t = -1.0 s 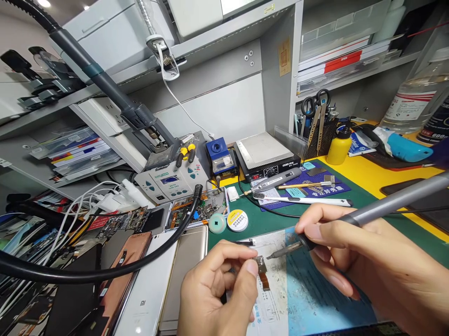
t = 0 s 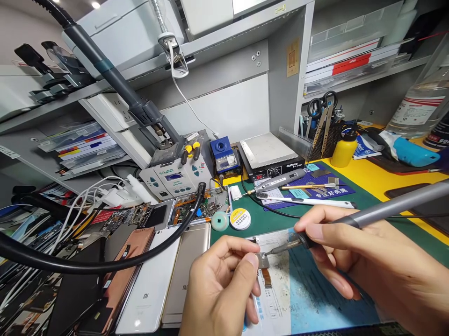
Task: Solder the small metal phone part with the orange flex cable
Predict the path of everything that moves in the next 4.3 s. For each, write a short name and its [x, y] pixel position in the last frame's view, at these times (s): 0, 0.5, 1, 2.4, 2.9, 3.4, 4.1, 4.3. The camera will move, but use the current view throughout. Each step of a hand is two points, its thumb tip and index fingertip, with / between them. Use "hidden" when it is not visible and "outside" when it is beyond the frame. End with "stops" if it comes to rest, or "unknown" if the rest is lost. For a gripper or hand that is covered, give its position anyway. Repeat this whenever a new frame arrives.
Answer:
grey soldering iron: [359, 219] [359, 216] [361, 218] [359, 223] [358, 221] [360, 222] [361, 222] [368, 213]
left hand: [264, 247]/[259, 255] [264, 248]/[259, 255] [272, 255]/[260, 259] unknown
right hand: [302, 219]/[304, 242] [302, 216]/[312, 245] [306, 220]/[320, 246] [300, 235]/[312, 250] [305, 223]/[311, 247] [306, 231]/[309, 248] [303, 228]/[307, 247] [311, 216]/[318, 241]

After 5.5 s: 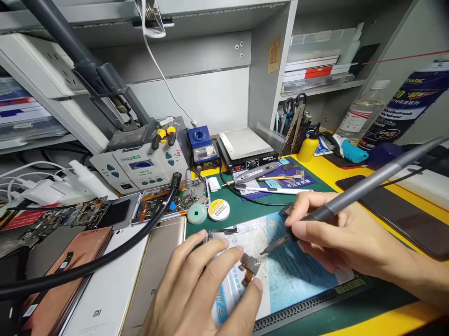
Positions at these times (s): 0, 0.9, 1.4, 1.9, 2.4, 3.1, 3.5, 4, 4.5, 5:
grey soldering iron: [349, 197] [327, 223] stops
left hand: [222, 287]/[246, 268] [227, 284]/[255, 282] [223, 286]/[255, 281] [235, 288]/[256, 280] [237, 289]/[256, 282] [237, 291]/[257, 281] [239, 289]/[257, 281] stops
right hand: [283, 231]/[296, 231] [278, 259]/[291, 247] [280, 260]/[295, 253] [275, 251]/[290, 247] [275, 249]/[291, 247] [282, 254]/[290, 246] [281, 255]/[292, 245] [281, 254]/[293, 248] [279, 247]/[293, 247] [281, 260]/[293, 247]

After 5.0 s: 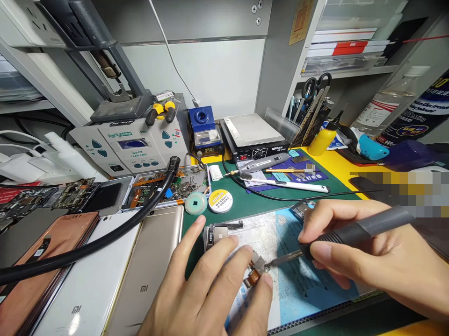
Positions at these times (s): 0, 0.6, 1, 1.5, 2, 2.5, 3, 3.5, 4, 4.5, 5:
left hand: [240, 289]/[263, 282] [241, 289]/[264, 283] [241, 289]/[262, 282] [241, 288]/[263, 281] [244, 289]/[264, 283] [239, 290]/[264, 284] [237, 288]/[262, 284] [239, 294]/[254, 299] [239, 292]/[258, 287] stops
right hand: [299, 268]/[311, 252] [297, 266]/[307, 255] [297, 249]/[306, 252] [298, 247]/[310, 254] [299, 257]/[310, 256] [300, 255]/[310, 254] [297, 248]/[306, 253] [304, 253]/[312, 246] [300, 265]/[309, 256] [298, 260]/[305, 253] [298, 250]/[307, 254]

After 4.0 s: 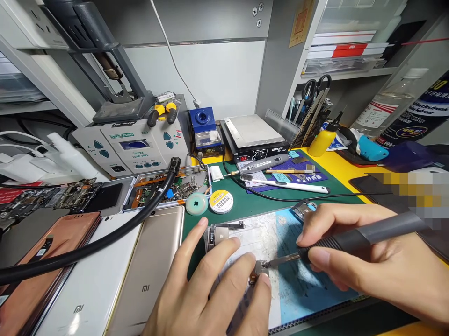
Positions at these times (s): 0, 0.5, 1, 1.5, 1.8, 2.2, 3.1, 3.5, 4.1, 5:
left hand: [240, 292]/[258, 286] [240, 291]/[260, 285] [243, 293]/[260, 285] [243, 297]/[261, 287] [245, 296]/[262, 285] [243, 296]/[263, 286] [240, 293]/[263, 285] [239, 296]/[260, 286] [236, 293]/[261, 288] outside/[261, 286]
right hand: [301, 265]/[309, 255] [298, 260]/[305, 253] [298, 250]/[307, 254] [297, 252]/[308, 258] [296, 250]/[306, 254] [297, 251]/[309, 255] [300, 252]/[308, 253] [300, 258]/[308, 253] [302, 258]/[310, 249] [300, 266]/[305, 257]

